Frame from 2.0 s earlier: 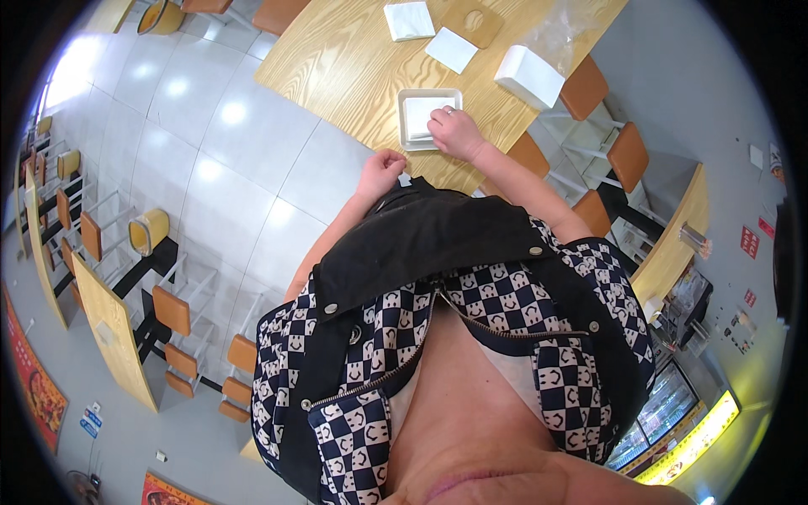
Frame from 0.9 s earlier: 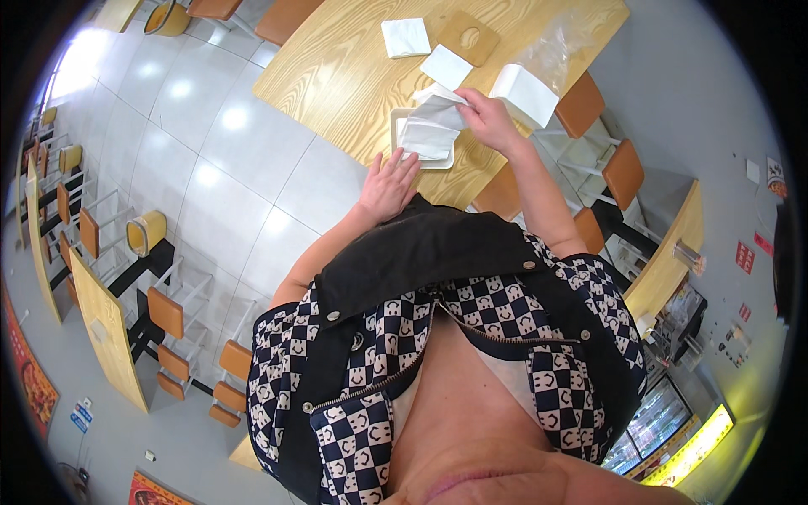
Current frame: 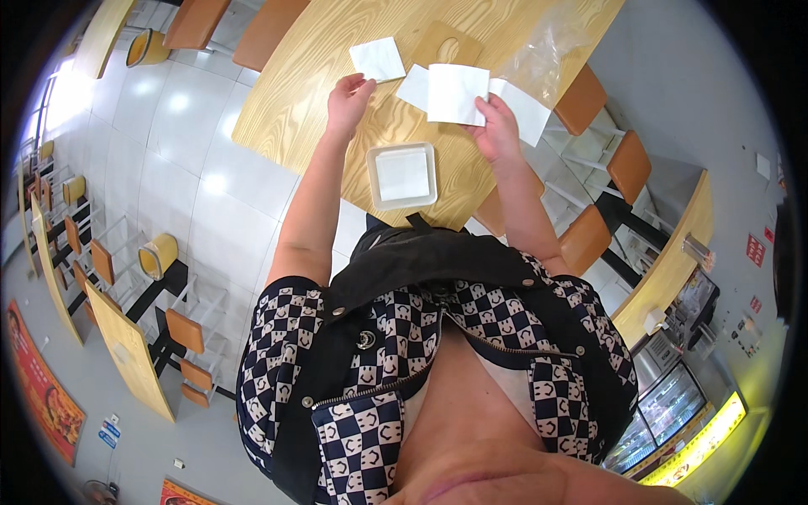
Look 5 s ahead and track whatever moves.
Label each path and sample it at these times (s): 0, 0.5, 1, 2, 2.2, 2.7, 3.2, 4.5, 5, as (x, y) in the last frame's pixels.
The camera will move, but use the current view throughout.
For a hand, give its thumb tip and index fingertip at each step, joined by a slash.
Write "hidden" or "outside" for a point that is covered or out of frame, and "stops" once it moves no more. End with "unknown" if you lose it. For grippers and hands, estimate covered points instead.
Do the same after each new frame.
thin bunch of white napkins: (457, 95) (322, 65) (262, 164) stops
stack of folded white napkins: (377, 59) (377, 59) (380, 61) (352, 81) (363, 114) (360, 117) (363, 126) (370, 126) (377, 136)
left hand: (369, 86)/(357, 80) (299, 121)/(334, 108) (306, 141)/(294, 138) (312, 114)/(347, 107) (317, 113)/(354, 98) (352, 129)/(344, 110) (357, 140)/(348, 126) (351, 143)/(344, 127) (364, 157)/(367, 142)
right hand: (478, 97)/(472, 90) (368, 96)/(357, 95) (389, 71)/(404, 62) (374, 86)/(373, 78) (382, 119)/(376, 115) (390, 110)/(392, 80) (371, 123)/(389, 74) (387, 117)/(377, 109) (405, 118)/(384, 105)

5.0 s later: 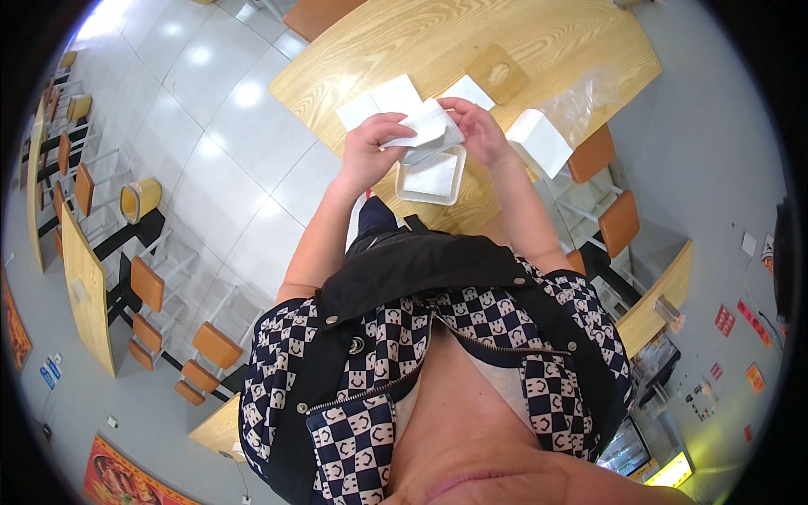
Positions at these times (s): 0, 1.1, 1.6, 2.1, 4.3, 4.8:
thin bunch of white napkins: (379, 102) (379, 102) (379, 102) (379, 102) (359, 91) (358, 91)
stack of folded white napkins: (424, 130) (424, 103) (418, 101) (415, 105) (404, 98) (403, 97)
left hand: (402, 147)/(412, 134) (362, 128)/(379, 110) (397, 124)/(394, 116) (405, 118)/(390, 105) (360, 107)/(350, 102) (384, 108)/(374, 113)
right hand: (454, 122)/(435, 105) (452, 97)/(448, 89) (450, 97)/(451, 95) (439, 107)/(443, 105) (429, 92)/(437, 87) (429, 91)/(435, 84)

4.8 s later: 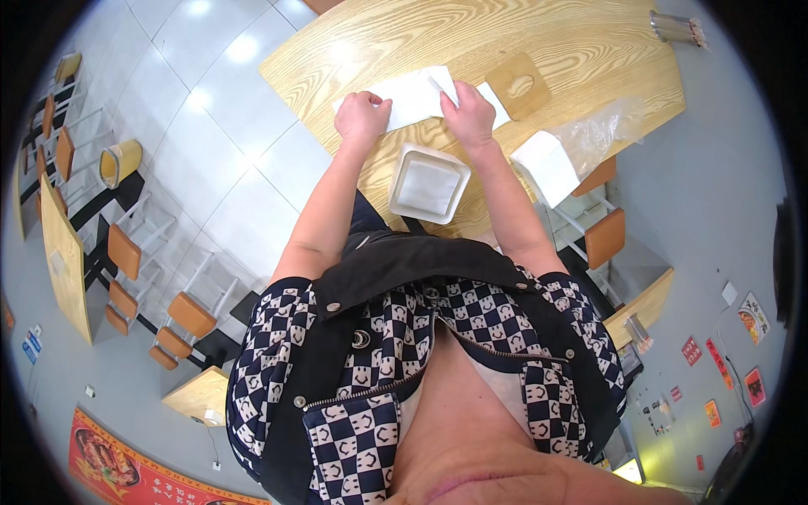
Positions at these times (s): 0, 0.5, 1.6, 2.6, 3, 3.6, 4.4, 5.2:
thin bunch of white napkins: (367, 109) (369, 108) (365, 115) (387, 103) hidden hidden hidden hidden
stack of folded white napkins: (413, 97) (414, 96) (407, 99) (416, 97) (419, 94) (409, 93) (395, 102) (397, 107)
left hand: (389, 104)/(377, 107) (388, 103)/(377, 106) (350, 108)/(350, 97) (389, 99)/(389, 98) (406, 113)/(417, 100) (411, 117)/(415, 100) (386, 105)/(369, 82) (388, 113)/(363, 83)
right hand: (443, 96)/(451, 89) (445, 95)/(453, 90) (442, 97)/(450, 92) (442, 97)/(450, 94) (445, 95)/(454, 90) (420, 110)/(428, 102) (407, 106)/(409, 91) (404, 120)/(405, 99)

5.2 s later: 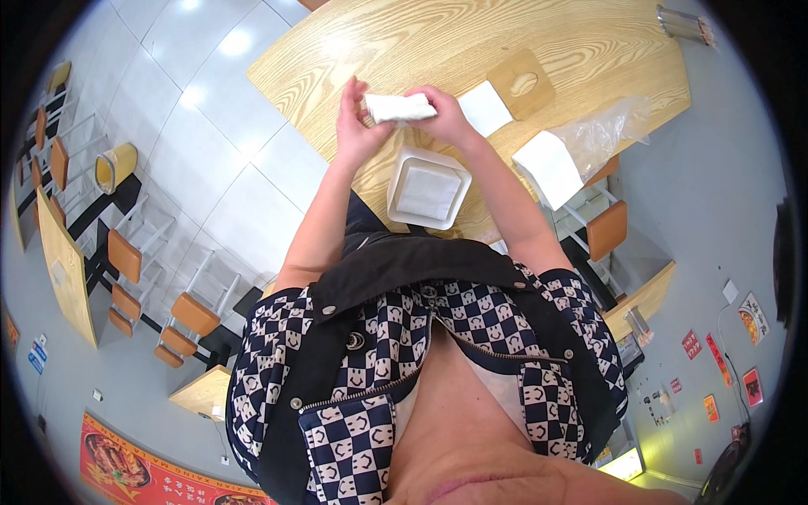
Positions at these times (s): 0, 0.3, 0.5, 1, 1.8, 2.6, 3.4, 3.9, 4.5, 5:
stack of folded white napkins: (400, 107) (407, 117) (401, 106) (396, 101) (392, 99) (392, 99) (398, 97) (387, 102) (363, 109) (360, 110)
single white napkin: (485, 109) (485, 109) (485, 109) (487, 104) (473, 132) (443, 179) (466, 114) (462, 133) (403, 106) (407, 107)
left hand: (390, 114)/(363, 82) (396, 129)/(392, 101) (400, 120)/(385, 98) (374, 104)/(357, 82) (450, 133)/(446, 112) (445, 136)/(450, 127) (414, 102)/(405, 105) (351, 112)/(350, 113) (329, 120)/(327, 122) (325, 125)/(321, 127)
right hand: (407, 120)/(408, 98) (413, 118)/(412, 99) (408, 115)/(411, 92) (466, 107)/(477, 103) (459, 120)/(449, 119) (454, 142)/(450, 128) (479, 110)/(480, 103) (458, 120)/(451, 105) (439, 99)/(438, 93) (444, 100)/(445, 93)

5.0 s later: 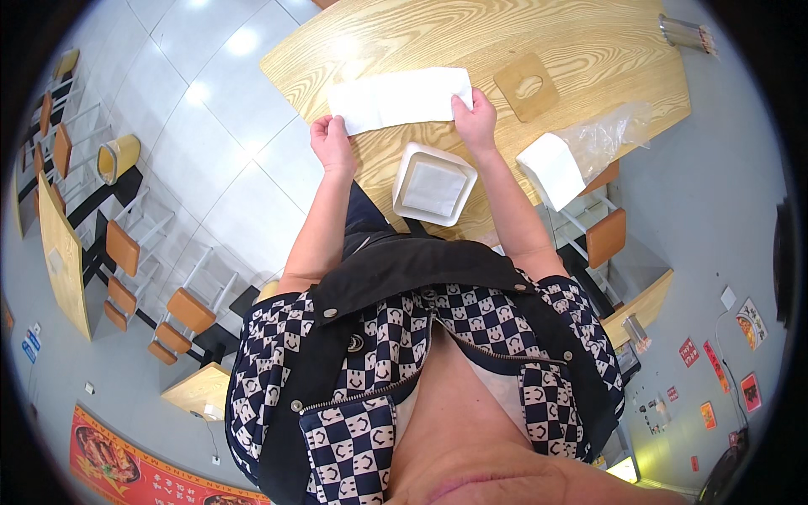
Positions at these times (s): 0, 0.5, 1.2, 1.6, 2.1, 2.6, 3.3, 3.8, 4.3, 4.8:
stack of folded white napkins: (372, 104) (374, 104) (400, 96) (410, 96) (413, 97) (415, 97) (404, 100) (415, 100) stops
single white napkin: (424, 96) (425, 97) (431, 96) (435, 96) (435, 97) (436, 97) (405, 99) hidden hidden hidden
left hand: (337, 116)/(333, 118) (338, 115)/(335, 118) (410, 106)/(408, 94) (408, 92)/(408, 74) (413, 80)/(416, 75) (414, 79)/(418, 75) (387, 100)/(376, 88) (402, 173)/(404, 168) (385, 176)/(389, 171) (432, 181)/(420, 169)
right hand: (455, 97)/(455, 91) (456, 98)/(456, 92) (455, 99)/(455, 93) (455, 99)/(457, 93) (453, 100)/(456, 94) (452, 100)/(454, 92) (426, 103)/(428, 101) (467, 163)/(473, 159) (446, 189)/(449, 187) (450, 190)/(453, 186)

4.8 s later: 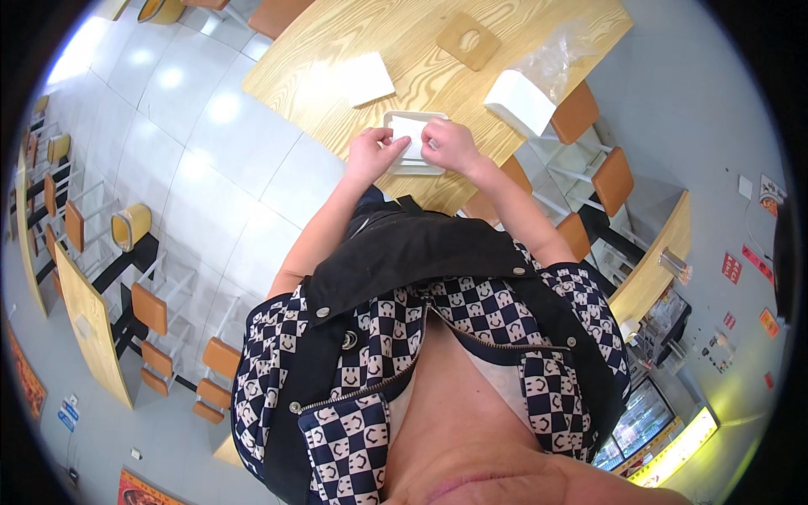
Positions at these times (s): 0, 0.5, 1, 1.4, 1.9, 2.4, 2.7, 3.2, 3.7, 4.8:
wooden tissue box lid with oval slot: (468, 40) (466, 40) (453, 54) (448, 107) (438, 128) (438, 132) (435, 134) (437, 138) (435, 139) (448, 103)
white square tissue box: (415, 143) (415, 143) (415, 143) (415, 143) (415, 143) (436, 138) (436, 140) (437, 143) (435, 144) (443, 106)
left hand: (404, 142)/(393, 138) (394, 155)/(388, 154) (398, 157)/(391, 154) (411, 145)/(405, 143) (421, 136)/(419, 133) (410, 142)/(401, 132) (410, 145)/(403, 134) (411, 144)/(405, 131) (409, 146)/(403, 132) (365, 102)/(330, 106)
right hand: (425, 146)/(426, 141) (449, 50)/(466, 50) (428, 66)/(443, 58) (456, 139)/(451, 118) (442, 156)/(442, 141) (467, 111)/(461, 103) (441, 128)/(437, 107) (441, 131)/(443, 107) (436, 131)/(441, 106) (418, 30)/(419, 26)

